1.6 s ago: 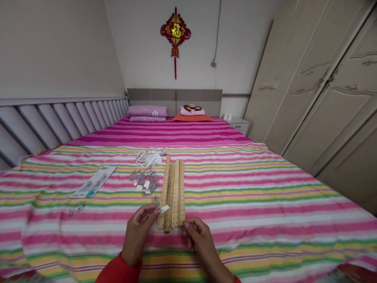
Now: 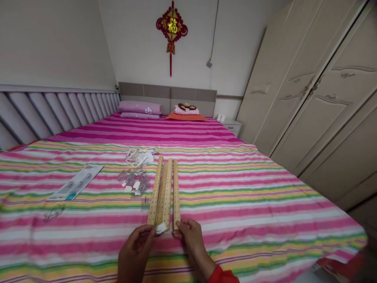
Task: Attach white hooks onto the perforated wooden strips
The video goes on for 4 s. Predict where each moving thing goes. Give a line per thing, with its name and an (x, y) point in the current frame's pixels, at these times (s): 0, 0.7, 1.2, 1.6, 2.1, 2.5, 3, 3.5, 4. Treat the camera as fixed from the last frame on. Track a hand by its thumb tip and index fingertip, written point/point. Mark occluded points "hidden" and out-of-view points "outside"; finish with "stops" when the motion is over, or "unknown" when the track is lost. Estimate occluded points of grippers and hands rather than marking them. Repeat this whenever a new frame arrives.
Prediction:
white adhesive hook: (161, 228) (170, 227) (176, 224) (180, 228) (186, 224) (185, 218) stops
left hand: (155, 231)/(152, 228) (165, 228)/(162, 226) (171, 229)/(167, 225) (173, 236)/(172, 230) (180, 229)/(179, 226) (182, 219)/(181, 215) (181, 222)/(183, 217) (179, 223)/(183, 217) (178, 221)/(183, 219)
right hand: (176, 219)/(180, 222) (182, 223)/(185, 226) (185, 229)/(184, 232) (185, 229)/(184, 233) (191, 219)/(191, 223) (188, 213)/(188, 216) (185, 212)/(186, 215) stops

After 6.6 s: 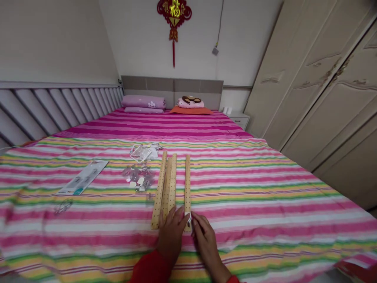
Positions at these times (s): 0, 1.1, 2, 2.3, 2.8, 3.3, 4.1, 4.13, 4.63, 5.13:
white adhesive hook: hidden (128, 185) (187, 230) (189, 218) (188, 208) (190, 199) stops
left hand: (178, 223)/(191, 214) (134, 186)/(131, 189) (180, 231)/(186, 233) (188, 223)/(186, 213) (188, 205)/(186, 204) (189, 196)/(188, 194) (185, 197)/(187, 196) stops
right hand: (194, 220)/(191, 212) (198, 216)/(195, 214) (190, 221)/(186, 209) (194, 215)/(194, 217) (194, 208)/(193, 209) (192, 197)/(192, 198) stops

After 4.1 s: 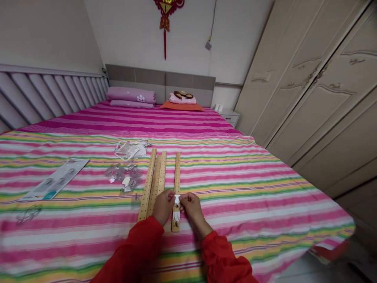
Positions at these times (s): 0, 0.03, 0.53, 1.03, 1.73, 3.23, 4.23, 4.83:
left hand: (174, 197)/(177, 195) (174, 197)/(177, 195) (173, 197)/(176, 196) (173, 198)/(178, 196) (135, 228)/(157, 230) (172, 206)/(177, 197) (119, 183)/(122, 187) (121, 183)/(121, 186)
right hand: (178, 196)/(181, 198) (178, 196)/(181, 198) (179, 195)/(182, 198) (178, 195)/(182, 198) (203, 230)/(189, 236) (181, 203)/(177, 196) (183, 204)/(179, 200) (183, 203)/(178, 202)

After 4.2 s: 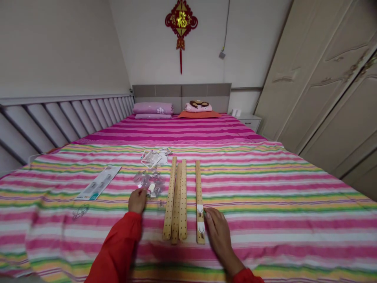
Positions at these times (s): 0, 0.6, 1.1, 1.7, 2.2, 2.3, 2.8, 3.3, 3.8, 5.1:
white adhesive hook: hidden (145, 190) (148, 195) (215, 274) (217, 271) (219, 272) (219, 248) (210, 201) (205, 194) (204, 193)
left hand: (146, 188)/(148, 192) (147, 188)/(148, 191) (146, 196)/(146, 196) (190, 223)/(189, 223) (189, 222)/(189, 227) (191, 222)/(190, 229) (200, 225)/(195, 225) (200, 196)/(197, 197) (196, 194)/(196, 195) (196, 194)/(197, 193)
right hand: (207, 214)/(202, 209) (207, 213)/(202, 211) (209, 211)/(204, 210) (198, 233)/(195, 218) (200, 234)/(196, 227) (200, 234)/(197, 230) (202, 230)/(201, 227) (203, 196)/(203, 199) (202, 194)/(203, 197) unknown

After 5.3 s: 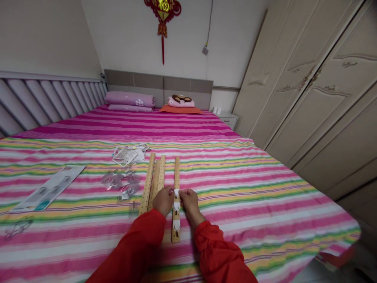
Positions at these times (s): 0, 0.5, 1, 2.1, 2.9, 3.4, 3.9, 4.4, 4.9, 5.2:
perforated wooden strip: (177, 196) (177, 196) (177, 196) (177, 207) stops
white adhesive hook: (177, 193) (176, 195) (177, 206) stops
white adhesive hook: hidden hidden hidden hidden (117, 190) (114, 192) (159, 203) (170, 210) (170, 213) (171, 209)
left hand: (174, 192)/(176, 191) (174, 192)/(176, 193) (173, 195)/(178, 193) (126, 199)/(124, 192) (123, 194)/(124, 196) (113, 193)/(114, 196) (157, 206)/(158, 207) (173, 217)/(172, 216) (171, 212)/(170, 207) (173, 212)/(169, 209)
right hand: (180, 190)/(181, 194) (180, 190)/(181, 194) (181, 190)/(181, 197) (183, 200)/(182, 206) (183, 199)/(182, 205) (184, 199)/(182, 202) (174, 207)/(172, 200) (175, 209)/(173, 209) (173, 216)/(174, 215) (174, 215)/(175, 214)

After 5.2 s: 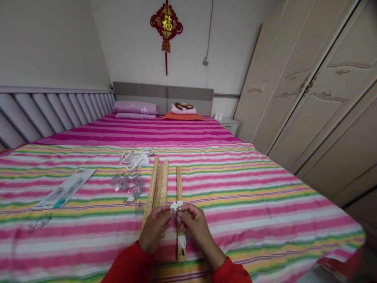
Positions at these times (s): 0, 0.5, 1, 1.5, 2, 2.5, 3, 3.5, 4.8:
white adhesive hook: (174, 207) (180, 193) stops
left hand: (176, 210)/(173, 208) (181, 193)/(177, 193) (180, 191)/(177, 190) (178, 192)/(177, 191) (177, 193)/(177, 191) (177, 194)/(178, 191) (178, 190)/(176, 190) (132, 201)/(127, 196) unknown
right hand: (177, 212)/(178, 212) (183, 192)/(184, 195) (181, 188)/(184, 193) (181, 190)/(185, 193) stops

